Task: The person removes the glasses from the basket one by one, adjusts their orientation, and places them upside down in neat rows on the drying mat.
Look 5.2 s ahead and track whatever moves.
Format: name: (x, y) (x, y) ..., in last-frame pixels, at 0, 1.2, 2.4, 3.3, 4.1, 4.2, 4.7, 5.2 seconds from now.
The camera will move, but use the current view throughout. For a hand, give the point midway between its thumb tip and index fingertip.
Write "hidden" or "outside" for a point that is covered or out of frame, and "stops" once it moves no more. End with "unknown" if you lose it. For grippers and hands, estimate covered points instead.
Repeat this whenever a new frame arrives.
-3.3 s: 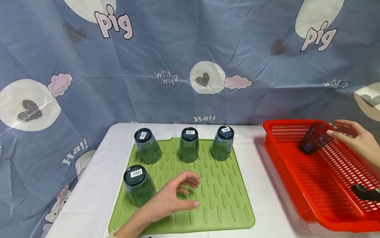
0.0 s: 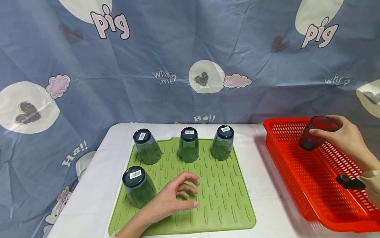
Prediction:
dark blue translucent drinking glass: (318, 133) (319, 132) (322, 131) (293, 139) (265, 151) (263, 152) (261, 148) (250, 154)
right hand: (316, 123) (321, 123) (333, 123) (313, 134) (283, 148) (281, 148) (283, 144) (268, 147)

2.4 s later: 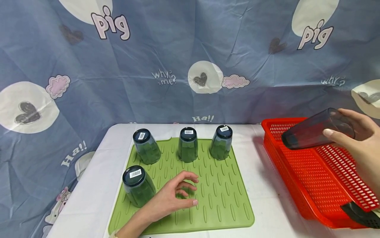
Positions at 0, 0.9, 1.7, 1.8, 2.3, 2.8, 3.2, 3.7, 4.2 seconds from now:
dark blue translucent drinking glass: (318, 130) (290, 138) (264, 150) (261, 151) (259, 147) (248, 153) (235, 161) (223, 169) (217, 174)
left hand: (194, 189) (194, 189) (194, 189) (194, 188) (194, 187) (194, 182) (195, 176) stops
right hand: (329, 122) (310, 133) (280, 146) (278, 146) (280, 143) (266, 146) (252, 155) (240, 162) (232, 169)

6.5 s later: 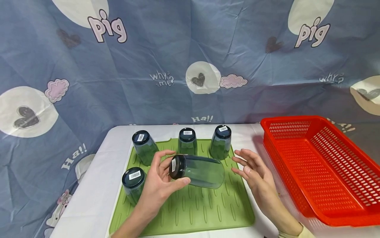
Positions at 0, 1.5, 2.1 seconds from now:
dark blue translucent drinking glass: (198, 171) (187, 179) (187, 179)
left hand: (177, 166) (186, 171) (186, 169)

